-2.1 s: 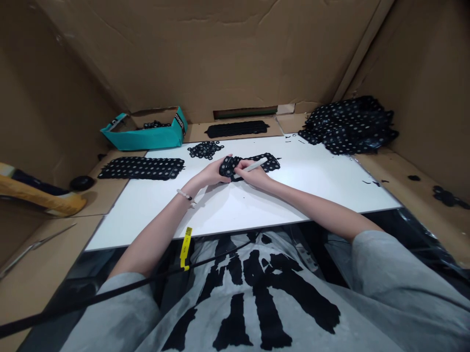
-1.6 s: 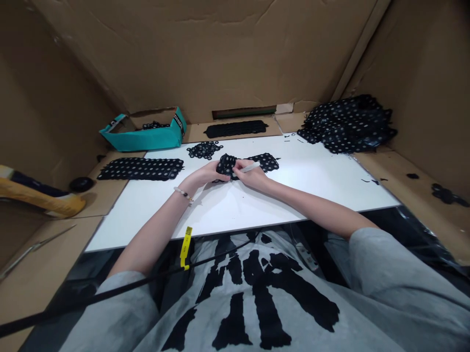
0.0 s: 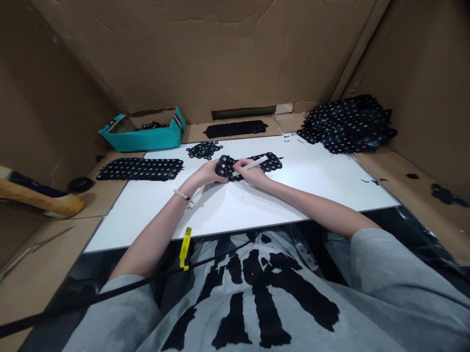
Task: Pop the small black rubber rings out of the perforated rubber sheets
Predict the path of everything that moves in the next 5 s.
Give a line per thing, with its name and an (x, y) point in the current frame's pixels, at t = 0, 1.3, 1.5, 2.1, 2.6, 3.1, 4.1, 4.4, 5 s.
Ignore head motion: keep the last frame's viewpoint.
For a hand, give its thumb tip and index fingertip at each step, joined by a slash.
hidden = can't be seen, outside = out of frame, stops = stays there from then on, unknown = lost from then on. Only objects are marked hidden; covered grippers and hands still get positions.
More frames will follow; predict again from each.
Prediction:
black perforated rubber sheet: (234, 170) (235, 170) (234, 169) (232, 171) (213, 177) (210, 179) (214, 178) (215, 179) (215, 183)
slim silver pick tool: (251, 164) (252, 163) (250, 166) (267, 138) (273, 154) stops
left hand: (229, 181)/(228, 168) (231, 178)/(227, 167) (230, 179)/(225, 169) (216, 175)/(214, 161) (209, 166)/(208, 154) (242, 169)/(239, 164) (207, 147)/(206, 148) (198, 152)/(198, 151) (239, 169)/(238, 167)
right hand: (234, 167)/(238, 173) (235, 165)/(239, 171) (233, 168)/(237, 173) (250, 151)/(244, 148) (246, 169)/(246, 163) (243, 166)/(242, 156) (242, 165)/(246, 157) (243, 164)/(243, 158) (238, 169)/(240, 168)

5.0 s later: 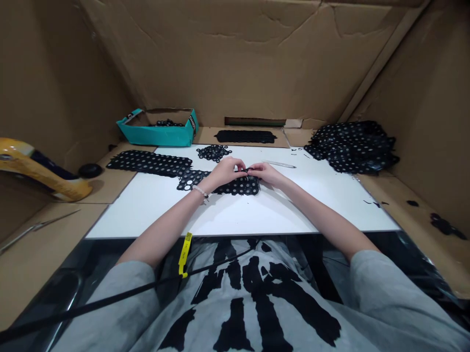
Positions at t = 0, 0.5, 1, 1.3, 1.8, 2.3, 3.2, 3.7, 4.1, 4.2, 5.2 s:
black perforated rubber sheet: (222, 185) (222, 182) (222, 185) (222, 186) (222, 184) (225, 185) (229, 185) stops
left hand: (247, 174)/(246, 172) (213, 155)/(213, 154) (243, 176)/(240, 173) (244, 178)/(240, 176) (231, 170)/(234, 166) (210, 154)/(211, 146) (245, 170)/(243, 169) (243, 173)/(242, 174) (225, 160)/(225, 162) (212, 153)/(212, 153) (243, 176)/(240, 173)

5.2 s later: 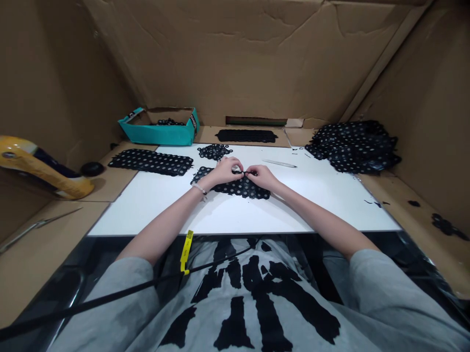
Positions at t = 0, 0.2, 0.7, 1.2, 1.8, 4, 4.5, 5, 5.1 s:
black perforated rubber sheet: (232, 185) (234, 186) (237, 184) (242, 184) stops
left hand: (243, 175)/(241, 172) (243, 175)/(244, 175) (210, 151)/(210, 147) (241, 174)/(239, 171) (236, 169)/(234, 169) (231, 158)/(234, 154) (242, 171)/(241, 170) (244, 171)/(241, 167) (245, 175)/(241, 170)
right hand: (247, 175)/(245, 178) (250, 175)/(247, 178) (251, 176)/(249, 181) (257, 175)/(246, 176) (255, 176)/(245, 177) (258, 177)/(248, 177) (257, 167)/(246, 169) (245, 171)/(247, 177) (245, 170)/(246, 176)

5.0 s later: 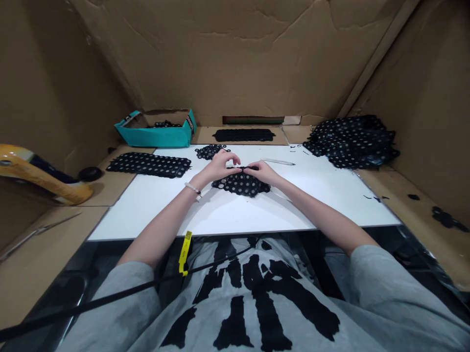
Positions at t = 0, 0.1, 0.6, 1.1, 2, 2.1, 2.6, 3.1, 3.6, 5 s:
left hand: (242, 171)/(239, 167) (243, 175)/(239, 170) (234, 163)/(231, 164) (216, 151)/(215, 146) (208, 152)/(205, 151) (203, 153)/(201, 152) (238, 173)/(237, 169) (235, 174)/(234, 171) (202, 150)/(201, 150) (232, 170)/(230, 168)

